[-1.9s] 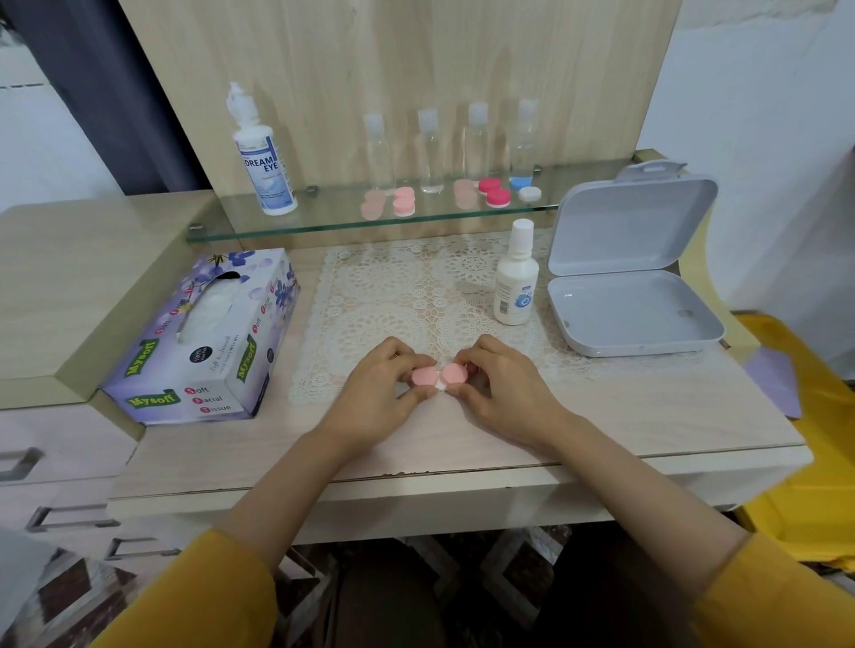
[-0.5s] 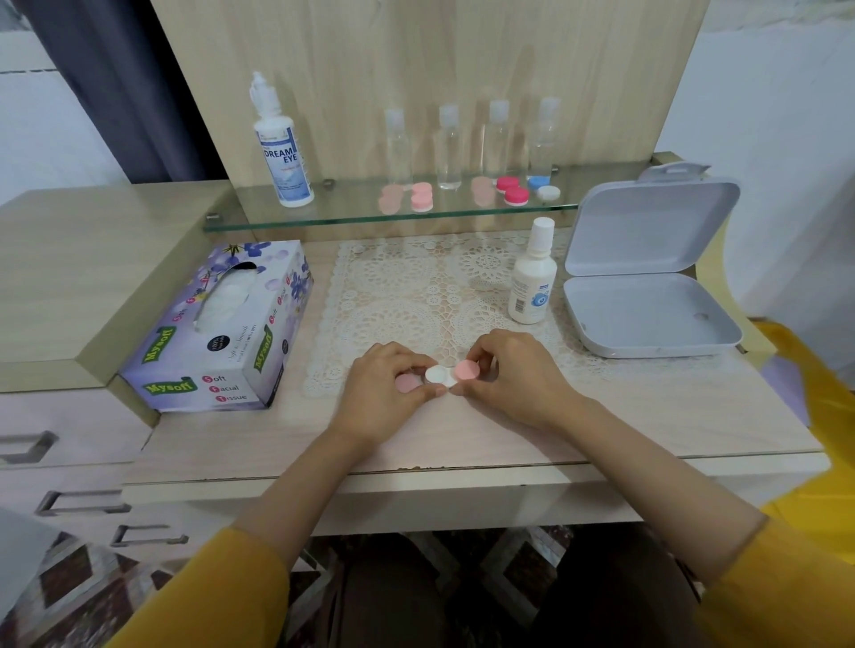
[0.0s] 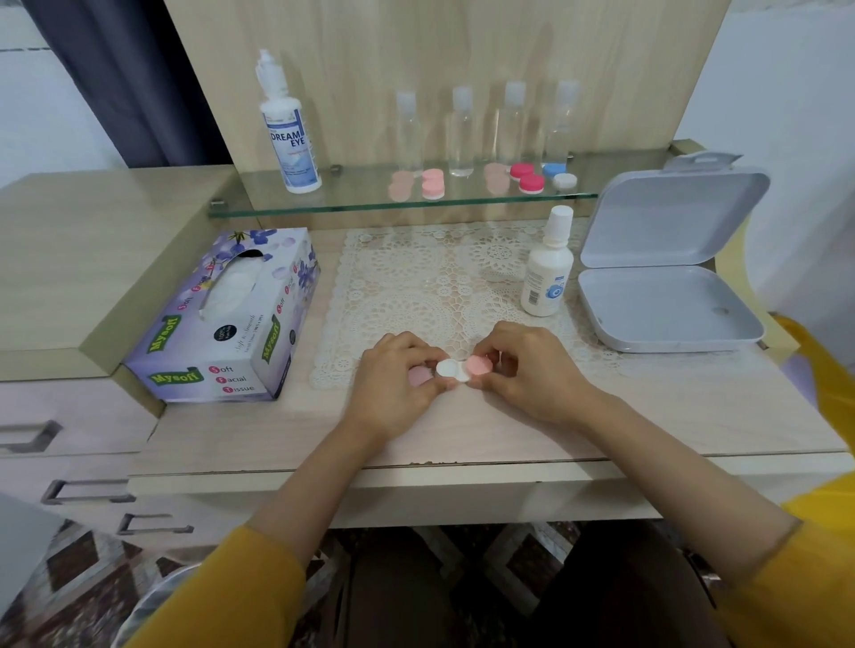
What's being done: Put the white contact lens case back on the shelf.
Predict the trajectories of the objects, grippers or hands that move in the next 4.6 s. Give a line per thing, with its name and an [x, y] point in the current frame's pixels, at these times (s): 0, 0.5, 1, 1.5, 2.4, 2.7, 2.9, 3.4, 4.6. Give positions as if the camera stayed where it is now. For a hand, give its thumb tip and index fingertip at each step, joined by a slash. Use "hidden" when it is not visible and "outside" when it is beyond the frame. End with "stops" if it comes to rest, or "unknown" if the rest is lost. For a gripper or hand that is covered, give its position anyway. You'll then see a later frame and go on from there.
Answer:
white contact lens case base: [461, 370] [461, 370] [460, 370] [464, 369] [471, 364] [526, 327] [605, 304] [675, 289] [609, 295]
pink lens case cap: [478, 365] [477, 365] [477, 366] [507, 360] [516, 368] stops
left hand: [458, 376]/[451, 356] [458, 376]/[451, 358] [460, 376]/[453, 359] [457, 375]/[452, 355] [458, 379]/[448, 345] [458, 358]/[446, 337] [510, 350]/[502, 323] [551, 384]/[532, 349] [520, 357]/[511, 320]
right hand: [468, 377]/[472, 359] [474, 375]/[457, 355] [478, 368]/[457, 358] [502, 359]/[495, 342] [473, 369]/[482, 355] [532, 340]/[540, 327] [609, 316]/[625, 305] [687, 296]/[679, 279] [614, 303]/[632, 290]

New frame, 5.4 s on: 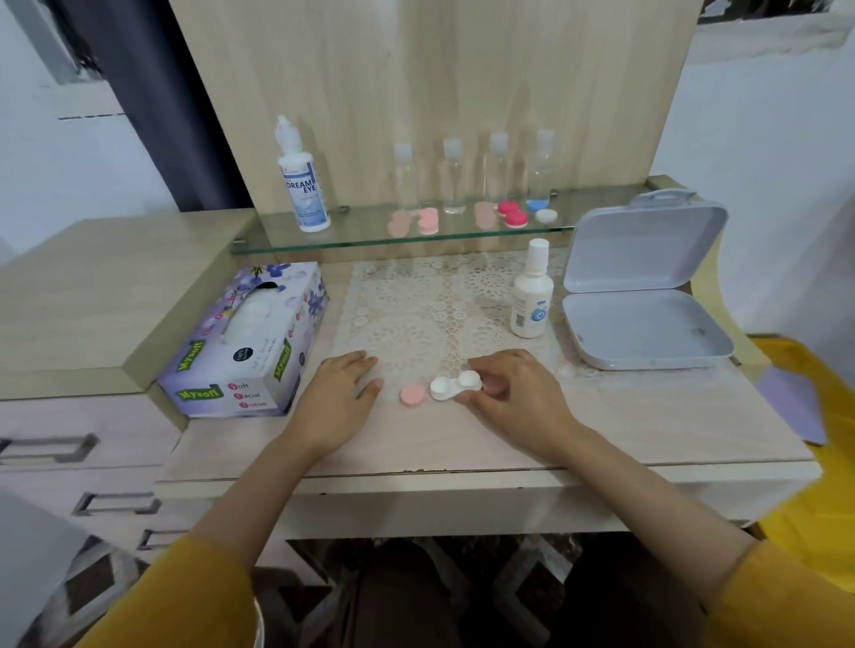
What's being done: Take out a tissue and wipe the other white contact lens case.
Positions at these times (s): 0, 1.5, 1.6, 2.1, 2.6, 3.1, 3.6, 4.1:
white tissue: hidden [263, 307] [263, 307] [262, 309] [254, 308] [249, 311] [246, 309] [258, 264]
left hand: [379, 373]/[375, 347] [238, 311]/[250, 316] [244, 310]/[253, 299] [247, 315]/[256, 322] [244, 286]/[252, 289] [267, 299]/[261, 278] [257, 295]/[250, 273] [283, 241]/[278, 205]
right hand: [455, 388]/[469, 385] [431, 388]/[445, 361] stops

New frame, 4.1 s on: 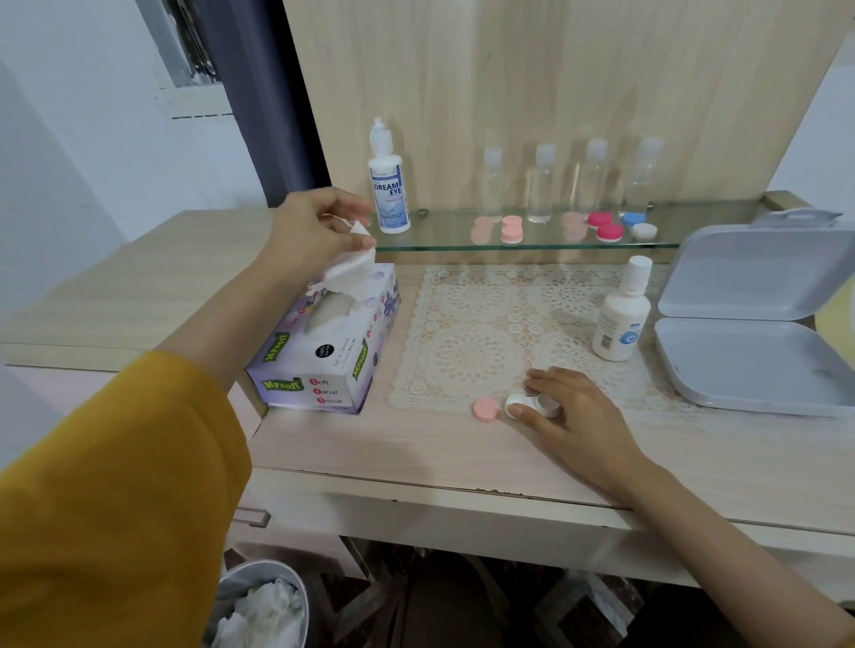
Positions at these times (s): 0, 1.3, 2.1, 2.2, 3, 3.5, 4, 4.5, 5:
white tissue: [347, 265] [487, 371] [506, 387] [506, 400] [514, 410] [516, 409] [506, 410] stops
left hand: [373, 243]/[371, 208] [498, 353]/[494, 348] [487, 367]/[494, 344] [514, 377]/[508, 343] [507, 399]/[520, 376] [507, 389]/[507, 388] [526, 420]/[528, 412] [519, 414]/[517, 409] [518, 413]/[521, 406]
right hand: [511, 407]/[518, 382] [508, 357]/[519, 372] [515, 384]/[523, 372] [507, 390]/[510, 377] [539, 407]/[526, 393] [544, 411]/[534, 387] [541, 412]/[530, 400] [543, 414]/[537, 409] [543, 415]/[539, 407]

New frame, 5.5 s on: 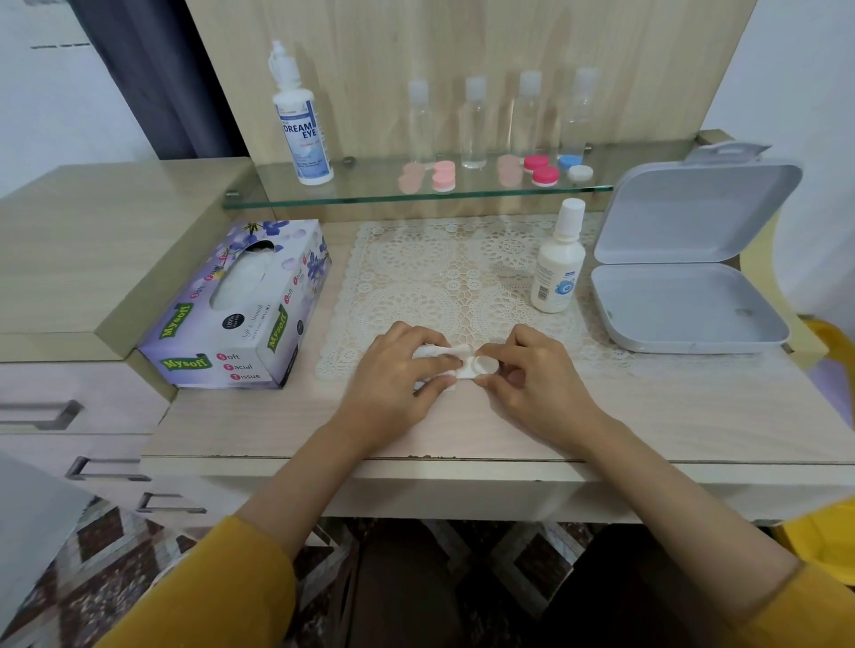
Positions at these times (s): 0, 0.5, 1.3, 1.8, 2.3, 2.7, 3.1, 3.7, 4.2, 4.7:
white contact lens case base: [476, 366] [473, 367] [476, 376] [466, 369] stops
white tissue: [444, 362] [450, 366] [460, 344] [539, 316] [487, 365] [484, 378] [487, 379] stops
left hand: [453, 373]/[457, 363] [447, 368]/[448, 364] [476, 351]/[467, 303] [462, 378]/[449, 335] [466, 380]/[462, 354] [458, 375]/[455, 358] [461, 375]/[448, 367] [461, 374]/[446, 365] [463, 375]/[448, 367] [461, 375]/[454, 358]
right hand: [478, 371]/[480, 371] [476, 374]/[479, 371] [471, 341]/[484, 348] [529, 321]/[543, 313] [486, 370]/[495, 365] [486, 382]/[479, 372] [493, 377]/[485, 373] [487, 373]/[477, 371] [489, 372]/[477, 371] [499, 370]/[488, 368]

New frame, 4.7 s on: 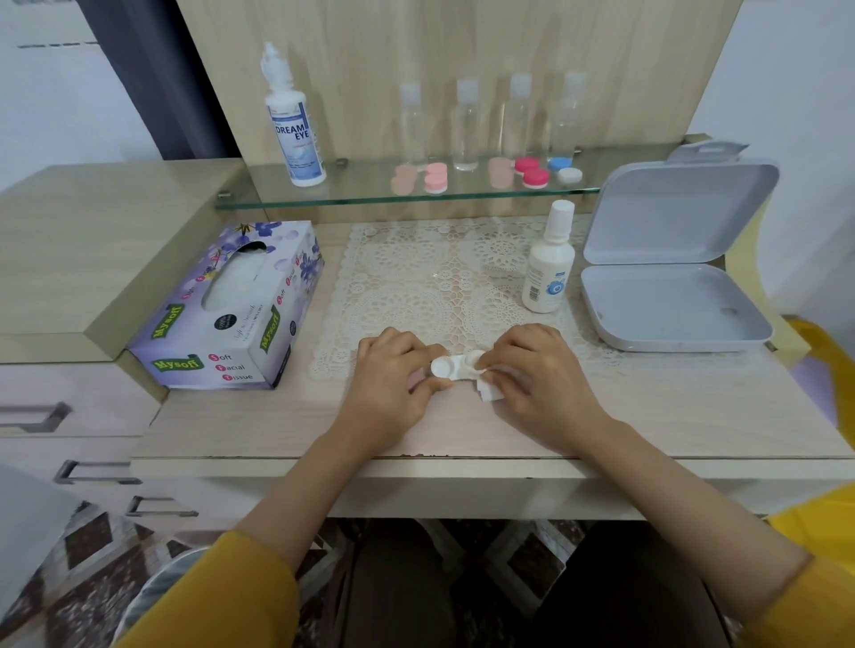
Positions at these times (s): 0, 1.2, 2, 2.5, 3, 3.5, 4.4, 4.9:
white contact lens case base: [454, 366] [464, 343] [492, 341] [478, 355] [477, 357] [475, 358] [469, 347] [447, 328]
white tissue: [482, 375] [481, 376] [442, 387] [444, 394] [443, 398] [441, 403] [458, 397] [503, 379]
left hand: [453, 374]/[446, 358] [474, 359]/[476, 367] [453, 353]/[440, 334] [464, 357]/[459, 327] [459, 359]/[462, 340] [462, 369]/[461, 342] [460, 355]/[457, 340] [434, 332]/[434, 315]
right hand: [491, 369]/[480, 367] [472, 352]/[474, 327] [506, 337]/[503, 319] [488, 352]/[484, 343] [486, 352]/[480, 343] [484, 351]/[478, 343] [476, 350]/[477, 332] [500, 358]/[514, 352]

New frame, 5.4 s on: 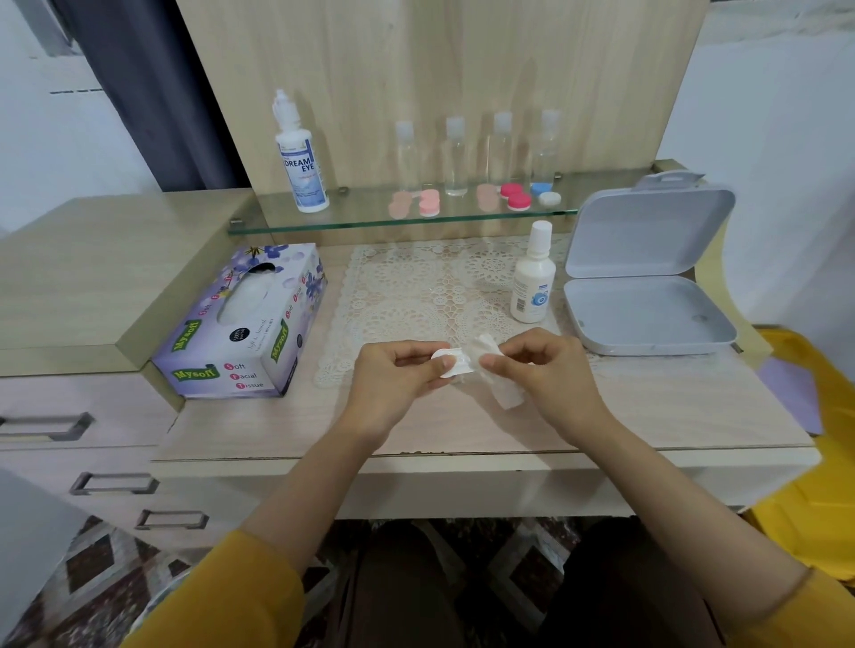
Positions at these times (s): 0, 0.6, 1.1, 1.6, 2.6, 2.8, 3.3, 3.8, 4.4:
white tissue: [497, 373] [499, 381] [499, 380] [501, 389] [506, 384] [510, 384] [518, 367] [495, 368] [188, 581]
left hand: [452, 360]/[453, 345] [455, 368]/[456, 354] [454, 367]/[455, 353] [458, 373]/[459, 357] [461, 368]/[462, 353] [459, 344]/[464, 372] [455, 360]/[457, 342] [435, 368]/[431, 345] [117, 629]/[129, 616]
right hand: [479, 359]/[496, 361] [473, 366]/[489, 364] [479, 364]/[496, 352] [482, 371]/[489, 368] [483, 360]/[497, 368] [491, 362]/[497, 357] [509, 346]/[508, 352] [492, 347]/[494, 352] [180, 564]/[185, 567]

